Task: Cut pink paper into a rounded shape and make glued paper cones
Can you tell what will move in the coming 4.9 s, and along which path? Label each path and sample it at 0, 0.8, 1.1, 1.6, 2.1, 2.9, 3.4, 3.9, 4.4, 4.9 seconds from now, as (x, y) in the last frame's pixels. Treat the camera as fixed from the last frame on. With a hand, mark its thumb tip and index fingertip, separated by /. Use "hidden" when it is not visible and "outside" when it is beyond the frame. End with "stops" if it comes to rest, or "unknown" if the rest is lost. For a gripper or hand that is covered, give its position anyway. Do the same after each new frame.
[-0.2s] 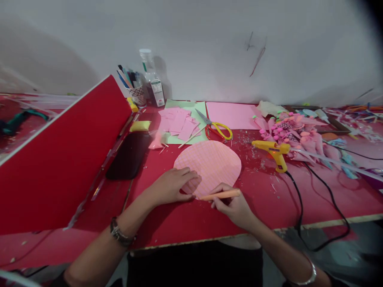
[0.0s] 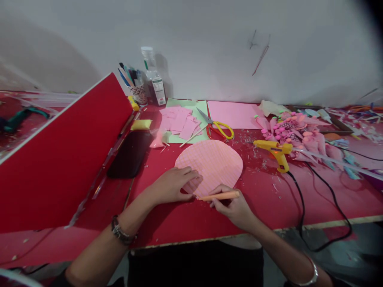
orange marker pen: (218, 196) (232, 188) (243, 180) (259, 171) (234, 197) (231, 192) (253, 177) (239, 198) (229, 199) (231, 199)
right hand: (213, 200)/(209, 201) (224, 189)/(221, 190) (235, 181)/(234, 182) (250, 170)/(250, 169) (222, 197)/(220, 197) (224, 194)/(221, 195) (244, 177)/(243, 178) (230, 198)/(228, 196) (222, 202)/(219, 202) (223, 201)/(220, 202)

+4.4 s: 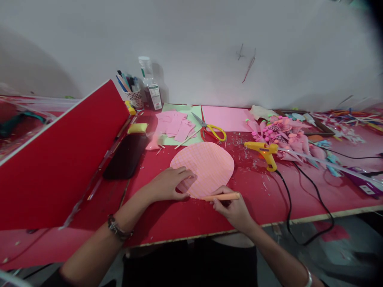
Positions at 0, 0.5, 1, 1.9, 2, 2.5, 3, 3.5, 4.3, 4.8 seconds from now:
orange marker pen: (221, 197) (223, 197) (229, 190) (227, 197) (227, 196) (230, 192) (249, 180) (231, 196) (243, 186) (254, 181)
right hand: (214, 200)/(211, 200) (215, 199)/(213, 200) (221, 190)/(219, 192) (219, 199)/(217, 200) (218, 199)/(216, 200) (223, 193)/(221, 194) (241, 178)/(241, 178) (222, 198)/(221, 199) (235, 185)/(233, 186) (246, 178)/(245, 178)

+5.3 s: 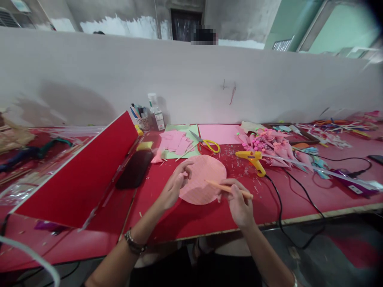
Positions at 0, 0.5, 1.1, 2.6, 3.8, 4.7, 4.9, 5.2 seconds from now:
orange marker pen: (229, 189) (253, 238) hidden (152, 182) (147, 190) stops
rounded pink paper with orange grid lines: (200, 179) (200, 179) (200, 179) (198, 180) (204, 187) (217, 208) (216, 219) (198, 209)
left hand: (184, 173)/(193, 165) (183, 187)/(203, 182) (195, 199)/(210, 197) (150, 191)/(155, 182) (175, 186)/(173, 195) (196, 205)/(206, 197) (192, 191)/(198, 178) (167, 189)/(171, 182)
right hand: (232, 186)/(220, 185) (237, 199)/(222, 205) (242, 209)/(229, 219) (205, 219)/(203, 187) (232, 191)/(228, 189) (205, 189)/(200, 190) (205, 189)/(206, 193) (226, 187)/(222, 192)

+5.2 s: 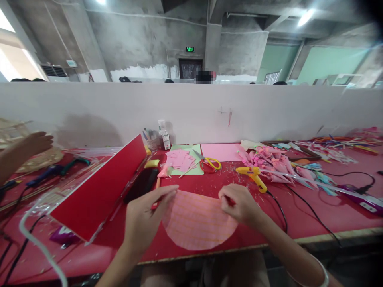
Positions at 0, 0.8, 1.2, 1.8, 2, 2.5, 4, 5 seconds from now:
rounded pink paper with orange grid lines: (199, 221) (214, 227) (210, 226) (207, 226) (216, 215) (196, 210) (210, 213) (206, 218)
left hand: (171, 194)/(175, 189) (197, 197)/(192, 207) (185, 205)/(183, 215) (180, 205)/(179, 211) (164, 193)/(165, 200) (188, 207)/(182, 222) (191, 196)/(191, 181) (199, 196)/(203, 186)
right hand: (224, 198)/(222, 203) (211, 199)/(213, 205) (239, 208)/(240, 216) (216, 208)/(218, 214) (225, 199)/(229, 208) (205, 213)/(212, 194) (229, 193)/(232, 201) (229, 205)/(227, 205)

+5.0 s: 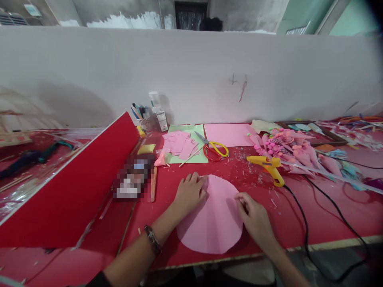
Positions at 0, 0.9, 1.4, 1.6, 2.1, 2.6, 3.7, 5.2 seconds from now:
rounded pink paper with orange grid lines: (211, 215) (213, 214) (218, 214) (223, 213) (242, 220) (254, 215) (199, 194) (197, 191)
left hand: (202, 189)/(207, 177) (204, 191)/(207, 178) (205, 200)/(209, 186) (205, 200)/(209, 185) (205, 200)/(209, 186) (203, 197)/(207, 183) (186, 166)/(188, 159) (183, 166)/(182, 164)
right hand: (238, 202)/(235, 201) (241, 206)/(238, 201) (241, 218)/(236, 215) (246, 222)/(239, 220) (258, 235)/(252, 231) (271, 233)/(265, 228) (213, 188)/(200, 181) (206, 189)/(197, 189)

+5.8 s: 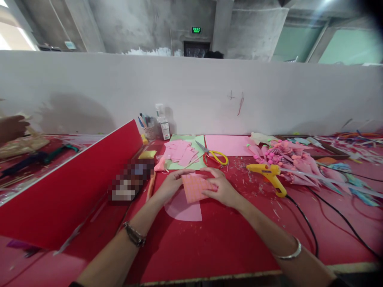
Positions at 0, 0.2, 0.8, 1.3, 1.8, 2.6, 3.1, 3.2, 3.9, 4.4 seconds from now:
rounded pink paper with orange grid lines: (197, 188) (198, 189) (202, 184) (203, 185) (204, 186) (206, 184) (208, 174) (205, 174) (201, 174) (206, 169)
left hand: (192, 179)/(194, 171) (187, 170)/(193, 167) (199, 177)/(190, 187) (195, 175)/(190, 184) (196, 176)/(195, 184) (202, 184)/(203, 177) (199, 178)/(195, 187) (194, 174)/(191, 181) (196, 175)/(194, 178) (204, 183)/(198, 191)
right hand: (201, 193)/(202, 190) (202, 191)/(204, 190) (204, 186)/(204, 169) (207, 179)/(215, 186) (208, 177)/(218, 186) (210, 176)/(221, 185) (216, 170)/(222, 180) (214, 171)/(218, 182) (209, 174)/(210, 184) (214, 170)/(217, 183)

